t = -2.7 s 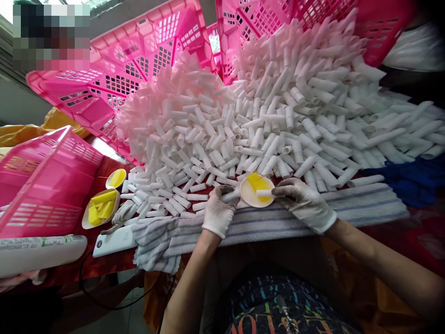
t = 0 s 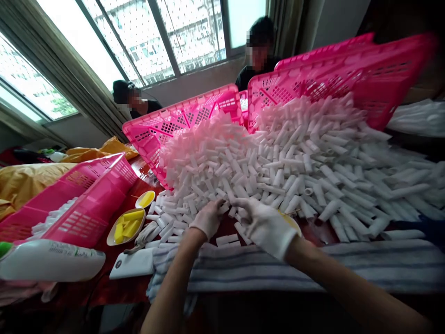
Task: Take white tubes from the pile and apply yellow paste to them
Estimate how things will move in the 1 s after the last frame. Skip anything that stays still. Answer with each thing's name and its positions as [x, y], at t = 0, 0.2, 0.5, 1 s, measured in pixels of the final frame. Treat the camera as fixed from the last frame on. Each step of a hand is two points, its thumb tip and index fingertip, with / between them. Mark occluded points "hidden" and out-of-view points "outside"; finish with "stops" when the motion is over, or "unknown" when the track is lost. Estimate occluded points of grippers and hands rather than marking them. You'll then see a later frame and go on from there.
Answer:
white tube: hidden [291, 231] [291, 220] [292, 226]
left hand: [221, 215]/[226, 203] [230, 217]/[231, 203] [261, 225]/[247, 227] [257, 231]/[257, 220]
right hand: [243, 211]/[233, 206] [298, 227]/[297, 225] [296, 210]/[289, 214] [298, 227]/[292, 219]

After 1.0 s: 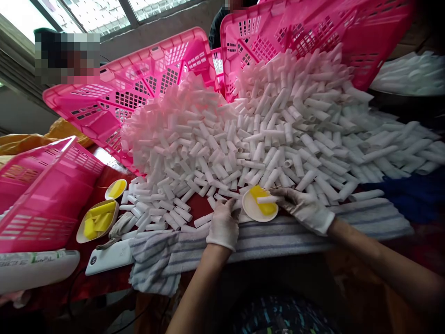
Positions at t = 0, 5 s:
left hand: [236, 208]/[236, 198] [249, 212]/[243, 205]
right hand: [274, 200]/[270, 192] [283, 214]/[286, 210]

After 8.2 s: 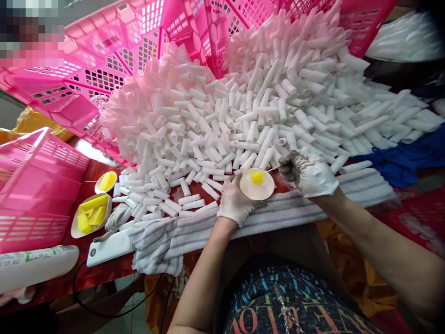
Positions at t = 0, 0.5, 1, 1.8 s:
thin wooden stick: [273, 169] [282, 184] [275, 187] [297, 183]
right hand: [288, 153]/[286, 162] [289, 176]/[284, 178] [290, 184]/[285, 183] [317, 189]/[302, 185]

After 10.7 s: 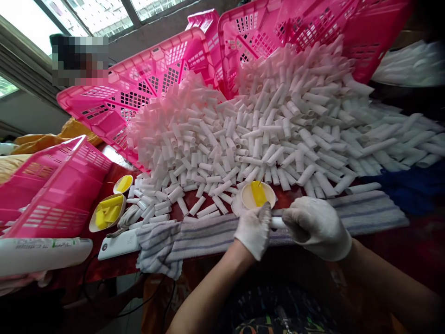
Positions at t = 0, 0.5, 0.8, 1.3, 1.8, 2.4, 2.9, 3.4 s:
white tube: hidden hidden hidden [266, 192] [266, 194] [270, 199] [269, 204] [276, 198]
white tube: hidden hidden hidden hidden hidden hidden [232, 206] [244, 204]
left hand: [270, 201]/[271, 223] [226, 211]/[235, 200] [175, 196]/[175, 187] [206, 191]/[205, 184] [233, 197]/[229, 188] [231, 198]/[226, 186] [240, 206]/[231, 202] [255, 205]/[246, 201]

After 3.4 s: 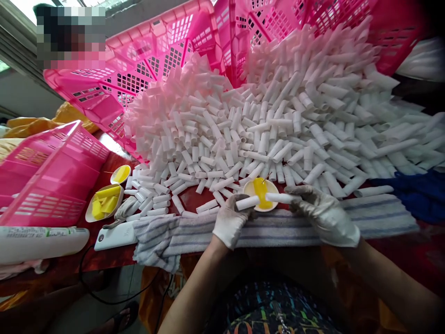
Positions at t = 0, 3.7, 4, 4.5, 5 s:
white tube: hidden [218, 187] [286, 193] [268, 193] [271, 198]
left hand: [258, 204]/[248, 198] [195, 187]/[197, 180] [181, 211]/[180, 204] [178, 199]/[180, 192] [205, 186]/[212, 177]
right hand: [287, 198]/[286, 192] [226, 183]/[215, 185] [287, 193]/[283, 186] [270, 191]/[270, 186] [274, 201]/[273, 193]

